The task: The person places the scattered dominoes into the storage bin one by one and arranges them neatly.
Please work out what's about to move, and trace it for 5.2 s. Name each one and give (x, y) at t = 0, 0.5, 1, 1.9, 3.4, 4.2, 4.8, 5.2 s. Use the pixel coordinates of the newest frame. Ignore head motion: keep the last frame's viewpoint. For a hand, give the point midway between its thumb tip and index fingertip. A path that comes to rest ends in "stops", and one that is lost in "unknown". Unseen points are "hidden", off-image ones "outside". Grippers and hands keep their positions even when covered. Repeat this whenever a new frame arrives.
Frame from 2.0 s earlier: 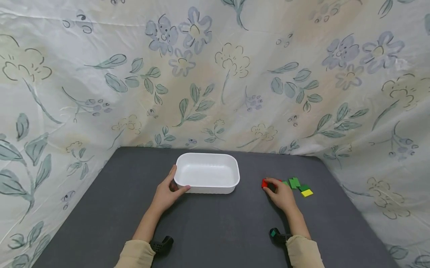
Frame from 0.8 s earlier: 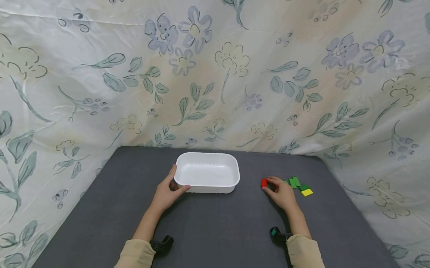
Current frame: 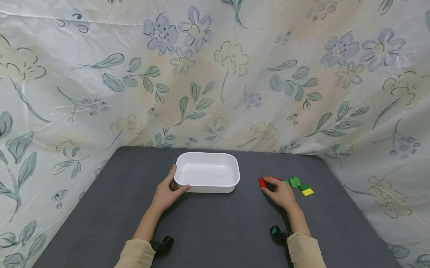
red domino: (263, 183) (263, 182) (267, 170) (257, 165) (218, 165) (197, 166) (190, 164) (187, 164)
right hand: (264, 184) (265, 182) (269, 171) (259, 165) (219, 167) (197, 168) (190, 166) (187, 166)

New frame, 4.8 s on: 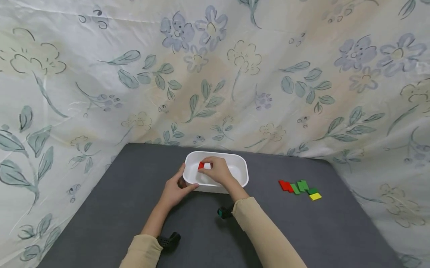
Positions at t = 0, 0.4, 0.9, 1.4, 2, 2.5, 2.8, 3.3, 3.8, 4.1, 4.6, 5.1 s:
right hand: (201, 167) (197, 167) (196, 170) (196, 170) (195, 170) (195, 168) (198, 165) (205, 163) (219, 162) (230, 165) (250, 169) (269, 170)

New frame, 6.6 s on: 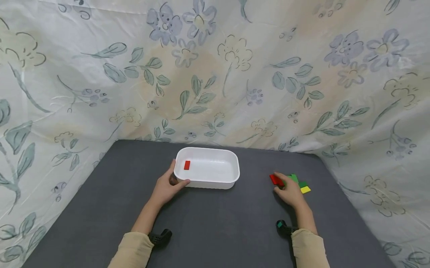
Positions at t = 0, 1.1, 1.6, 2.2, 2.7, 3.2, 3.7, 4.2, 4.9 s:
red domino: (273, 179) (274, 181) (274, 182) (272, 181) (274, 176) (276, 172) (272, 171) (264, 169) (252, 167)
right hand: (277, 181) (275, 181) (275, 182) (274, 182) (274, 177) (276, 173) (274, 172) (264, 171) (252, 167)

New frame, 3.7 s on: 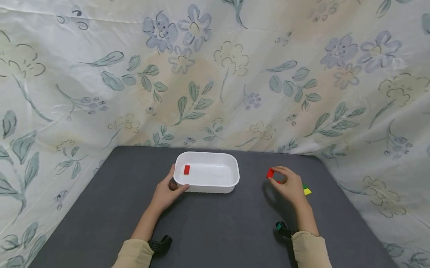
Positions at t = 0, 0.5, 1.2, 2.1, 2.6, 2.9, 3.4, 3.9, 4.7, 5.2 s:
red domino: (270, 173) (262, 173) (249, 170) (231, 165) (222, 165) (217, 167) (209, 170) (208, 167) (200, 167) (193, 169)
right hand: (273, 175) (263, 173) (250, 170) (233, 167) (223, 167) (218, 169) (210, 171) (209, 168) (201, 168) (194, 169)

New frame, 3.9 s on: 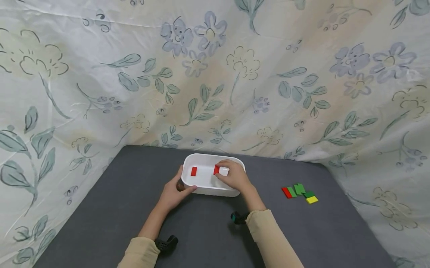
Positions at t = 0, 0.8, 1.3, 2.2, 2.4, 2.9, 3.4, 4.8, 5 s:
red domino: (216, 170) (208, 170) (201, 171) stops
right hand: (217, 171) (209, 170) (202, 171) (201, 172) (201, 172) (200, 171) (199, 172) (201, 166) (208, 165)

